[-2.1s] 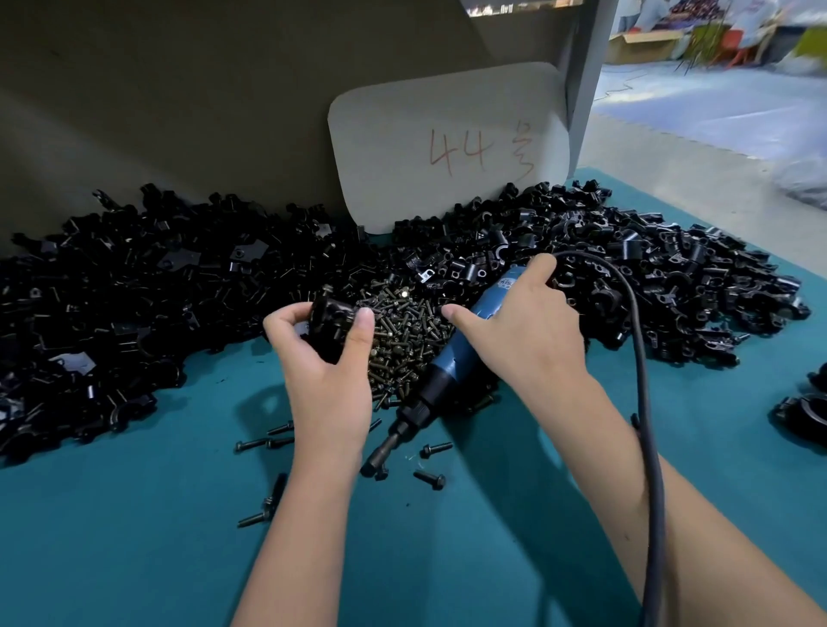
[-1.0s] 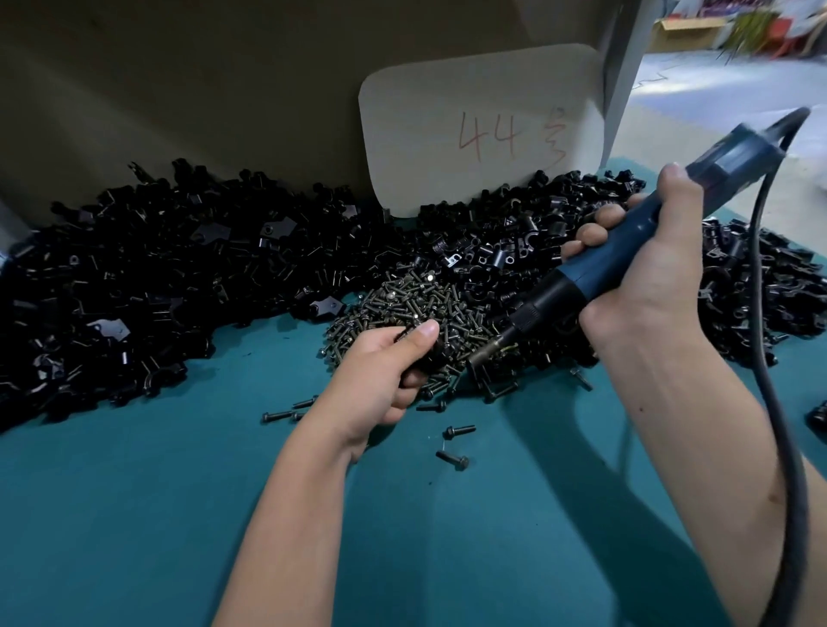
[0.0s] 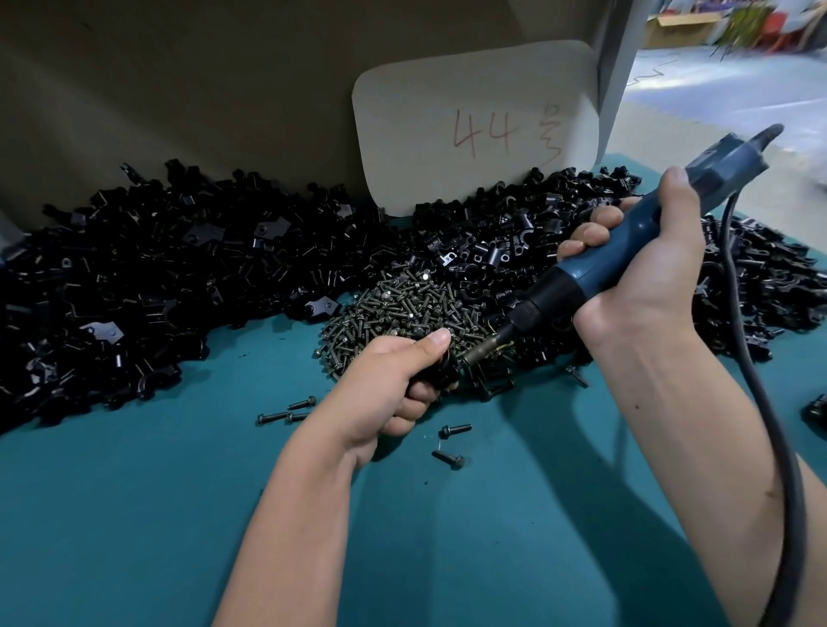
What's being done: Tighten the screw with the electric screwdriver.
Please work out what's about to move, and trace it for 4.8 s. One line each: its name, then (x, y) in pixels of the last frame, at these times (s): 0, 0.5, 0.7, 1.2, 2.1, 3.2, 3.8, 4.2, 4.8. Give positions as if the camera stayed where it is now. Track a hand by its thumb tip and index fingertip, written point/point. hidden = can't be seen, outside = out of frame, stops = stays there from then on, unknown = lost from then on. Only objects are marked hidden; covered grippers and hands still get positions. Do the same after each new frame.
blue electric screwdriver: (612, 255) (616, 269) (618, 265) (619, 262) (655, 237) (609, 255) (607, 259) (616, 259) (460, 311)
assembled black ring clamp: (437, 367) (447, 362) (442, 359) (446, 360) (453, 350) (413, 344) (403, 335) (318, 298) (369, 315)
left hand: (458, 331)/(446, 376) (456, 331)/(435, 362) (449, 328)/(435, 356) (457, 331)/(443, 361) (444, 298)/(443, 354) (430, 326)/(412, 366) (413, 311)/(408, 354) (324, 277)/(325, 323) (399, 281)/(388, 334)
right hand: (659, 171)/(628, 210) (665, 191)/(634, 228) (674, 190)/(639, 226) (671, 186)/(635, 225) (715, 146)/(670, 187) (613, 187)/(633, 212) (624, 198)/(634, 225) (679, 163)/(644, 211) (430, 284)/(478, 279)

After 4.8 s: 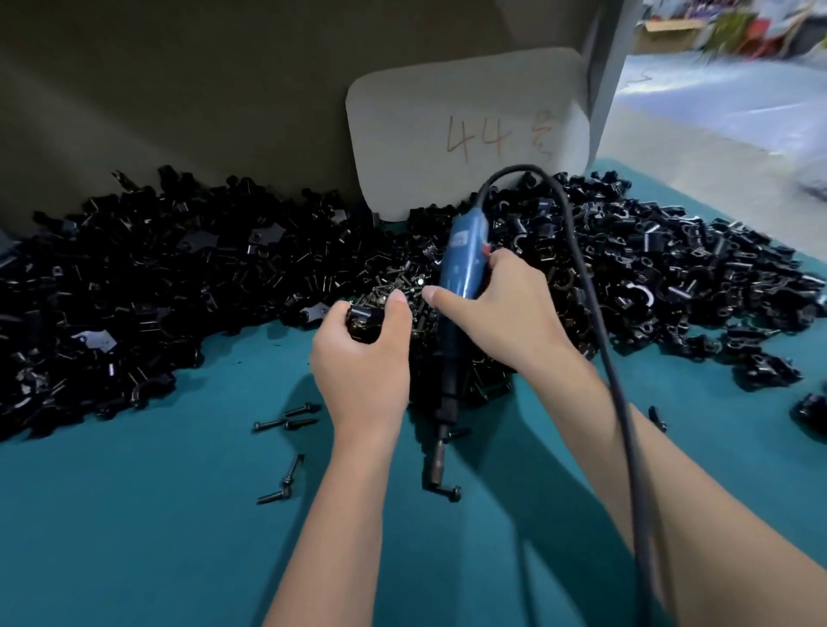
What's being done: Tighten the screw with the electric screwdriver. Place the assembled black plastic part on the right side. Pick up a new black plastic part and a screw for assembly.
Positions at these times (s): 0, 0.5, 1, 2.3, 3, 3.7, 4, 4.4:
blue electric screwdriver: (455, 317) (433, 361) stops
assembled black ring clamp: (364, 322) (472, 289) outside (781, 412) stops
black plastic clamp body: hidden hidden hidden hidden (305, 327) (365, 324) (350, 300) (363, 311)
black plastic clamp cap: hidden hidden hidden (545, 272) (417, 291) (443, 273) (440, 279) (464, 239)
left hand: (394, 287)/(384, 341) (496, 263)/(493, 309) outside (459, 320)/(486, 320) (301, 333)/(299, 326) (309, 280)/(350, 296) (381, 278)/(361, 278) (360, 291)/(361, 296)
right hand: (425, 289)/(473, 283) (607, 246)/(603, 290) outside (526, 281)/(527, 264) (402, 276)/(426, 284) (448, 289)/(443, 250) (440, 307)/(437, 253) (469, 256)/(462, 214)

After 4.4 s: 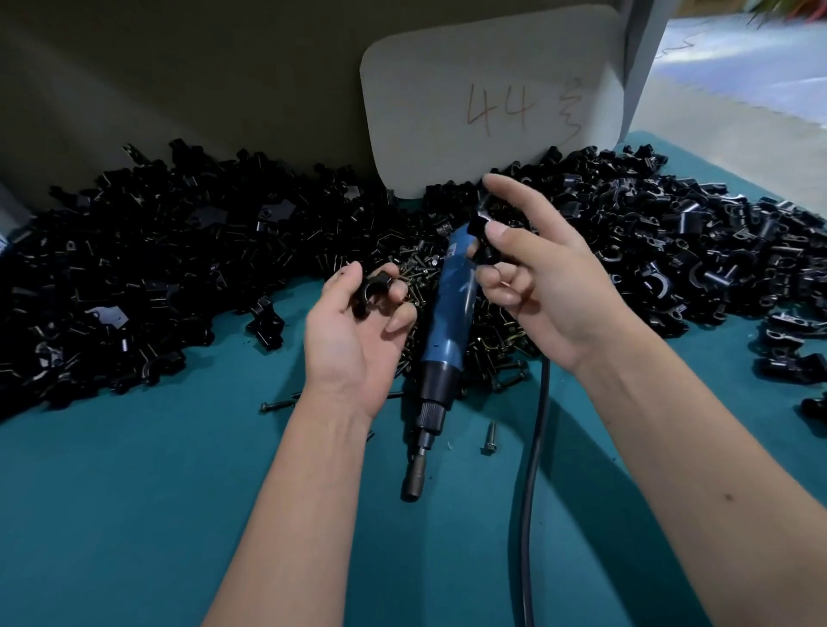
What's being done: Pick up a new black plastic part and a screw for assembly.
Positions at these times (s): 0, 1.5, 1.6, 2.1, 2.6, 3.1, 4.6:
black plastic clamp body: (372, 292) (398, 283) (402, 281) (422, 288) (423, 284) (433, 289) (441, 281)
black plastic clamp cap: (481, 216) (431, 248) (428, 258) (438, 262) (435, 260) (444, 267) (446, 264)
left hand: (369, 271)/(371, 276) (383, 265)/(400, 255) (384, 267)/(409, 262) (415, 276)/(429, 244) (430, 267)/(433, 247) (448, 279)/(444, 260) (443, 282)/(439, 256)
right hand: (486, 234)/(479, 189) (439, 267)/(432, 230) (435, 273)/(423, 230) (441, 268)/(443, 246) (450, 273)/(452, 252) (460, 280)/(460, 255) (495, 241)/(480, 248)

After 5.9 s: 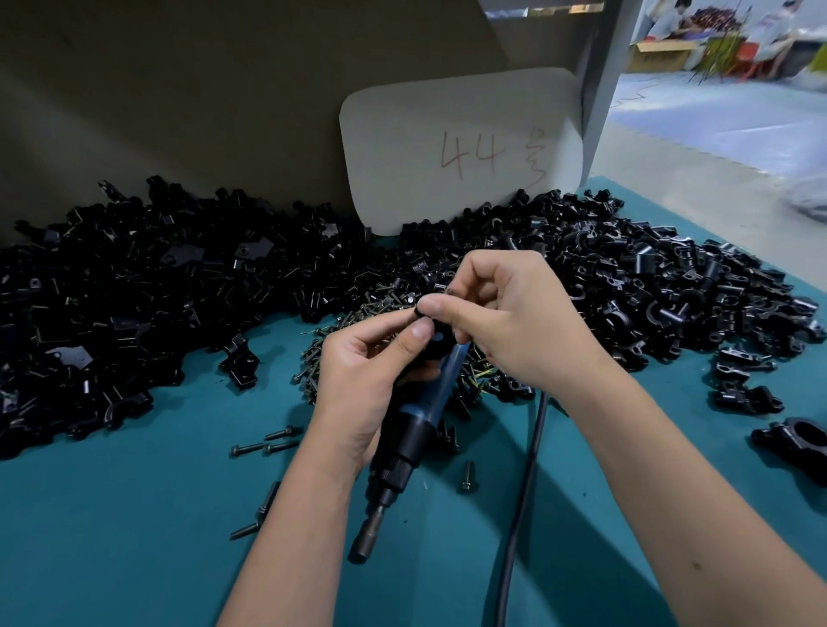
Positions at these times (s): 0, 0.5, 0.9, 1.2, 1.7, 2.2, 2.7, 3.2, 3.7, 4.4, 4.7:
black plastic clamp body: (426, 341) (422, 337) (423, 338) (422, 335) (425, 349) (428, 350) (423, 344) (422, 339) (392, 332) (403, 332) (405, 331)
black plastic clamp cap: (437, 328) (428, 323) (429, 325) (427, 322) (429, 335) (432, 336) (427, 326) (424, 321) (399, 316) (411, 319) (412, 319)
dark metal screw: (421, 309) (425, 308) (415, 307) (414, 305) (416, 316) (425, 320) (423, 313) (419, 309) (383, 302) (394, 307) (396, 308)
left hand: (432, 326)/(441, 304) (422, 319)/(432, 311) (420, 323)/(431, 306) (417, 324)/(421, 300) (428, 340)/(421, 320) (432, 342)/(425, 324) (431, 340)/(425, 324) (434, 340)/(423, 318) (401, 321)/(387, 309) (428, 345)/(417, 317) (432, 345)/(418, 318)
right hand: (421, 300)/(457, 315) (471, 282)/(436, 281) (424, 300)/(432, 310) (430, 306)/(426, 311) (421, 291)/(458, 337) (424, 286)/(468, 336) (435, 301)/(462, 334) (426, 292)/(472, 341) (478, 333)/(454, 329) (437, 289)/(444, 321) (439, 286)/(452, 321)

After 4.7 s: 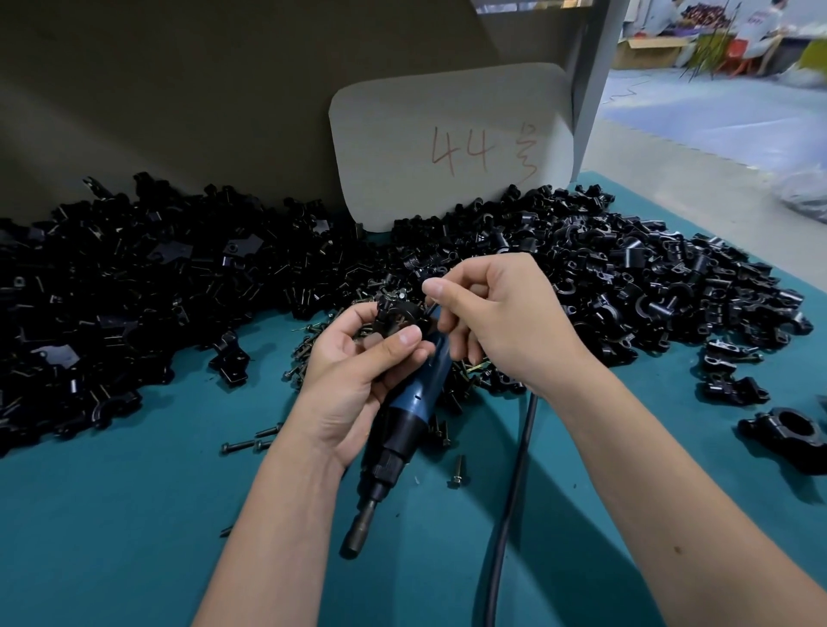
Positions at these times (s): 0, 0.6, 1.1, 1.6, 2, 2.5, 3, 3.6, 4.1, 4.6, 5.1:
black plastic clamp body: (394, 326) (394, 322) (388, 343) (389, 333) (386, 329) (381, 329) (381, 336) (379, 344) (374, 338) (374, 332) (380, 336)
black plastic clamp cap: (402, 314) (401, 310) (398, 328) (401, 316) (395, 313) (392, 314) (390, 324) (390, 331) (385, 322) (376, 319) (384, 322)
dark metal screw: (385, 303) (382, 295) (371, 310) (369, 293) (363, 293) (359, 290) (360, 294) (363, 299) (352, 300) hidden hidden
dark metal screw: (430, 305) (407, 300) (398, 310) (411, 292) (402, 296) hidden hidden hidden hidden hidden hidden
left hand: (422, 340)/(408, 313) (422, 330)/(413, 302) (393, 310)/(387, 310) (392, 295)/(403, 292) (384, 292)/(405, 291) (376, 289)/(402, 290) (380, 297)/(391, 303) (384, 303)/(395, 305) (374, 302)/(396, 297) (402, 316)/(393, 311) (403, 324)/(393, 317)
right hand: (429, 281)/(442, 316) (410, 289)/(428, 309) (406, 300)/(389, 304) (408, 278)/(393, 286) (402, 285)/(384, 292) (398, 295)/(382, 296) (389, 301)/(397, 305) (388, 305)/(415, 321) (395, 297)/(381, 301) (390, 312)/(382, 302) (390, 316)/(402, 323)

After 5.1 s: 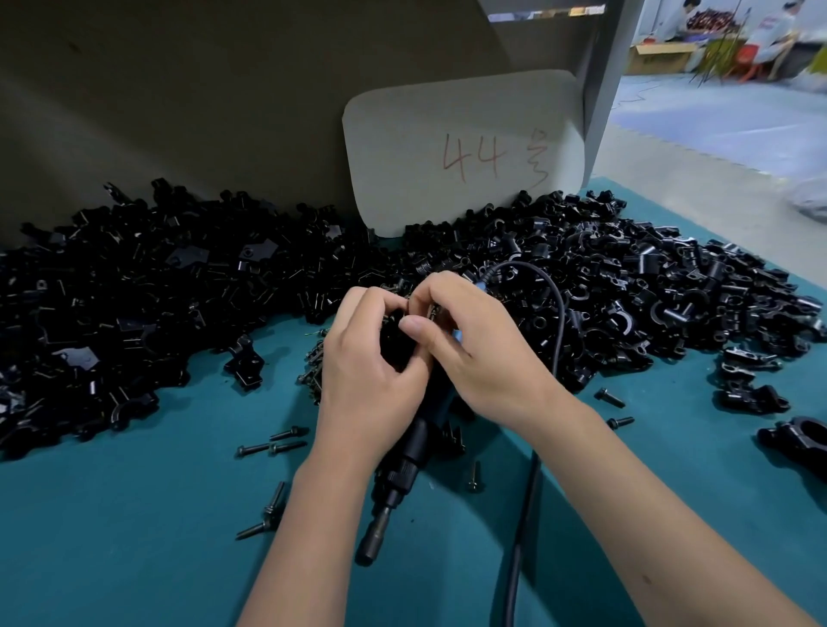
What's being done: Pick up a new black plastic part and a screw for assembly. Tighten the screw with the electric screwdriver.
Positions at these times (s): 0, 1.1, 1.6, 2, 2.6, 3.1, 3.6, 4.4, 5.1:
blue electric screwdriver: (425, 410) (425, 410) (425, 410) (425, 410) (425, 410) (425, 410) (425, 410) (441, 387) (619, 258)
black plastic clamp body: (395, 341) (404, 332) (405, 341) (407, 336) (412, 336) (421, 340) (412, 324) (362, 345) (401, 350)
black plastic clamp cap: (399, 327) (415, 315) (414, 325) (412, 316) (416, 315) (420, 318) (419, 306) (366, 330) (408, 344)
left hand: (418, 330)/(408, 322) (425, 327)/(417, 305) (404, 321)/(405, 314) (418, 331)/(410, 310) (427, 334)/(422, 308) (422, 333)/(425, 310) (429, 326)/(417, 292) (348, 297)/(367, 321) (399, 313)/(404, 338)
right hand: (406, 321)/(418, 328) (431, 293)/(463, 335) (424, 318)/(419, 316) (426, 318)/(424, 312) (425, 288)/(441, 328) (422, 294)/(438, 326) (430, 268)/(449, 336) (426, 326)/(482, 316) (622, 163)/(625, 198)

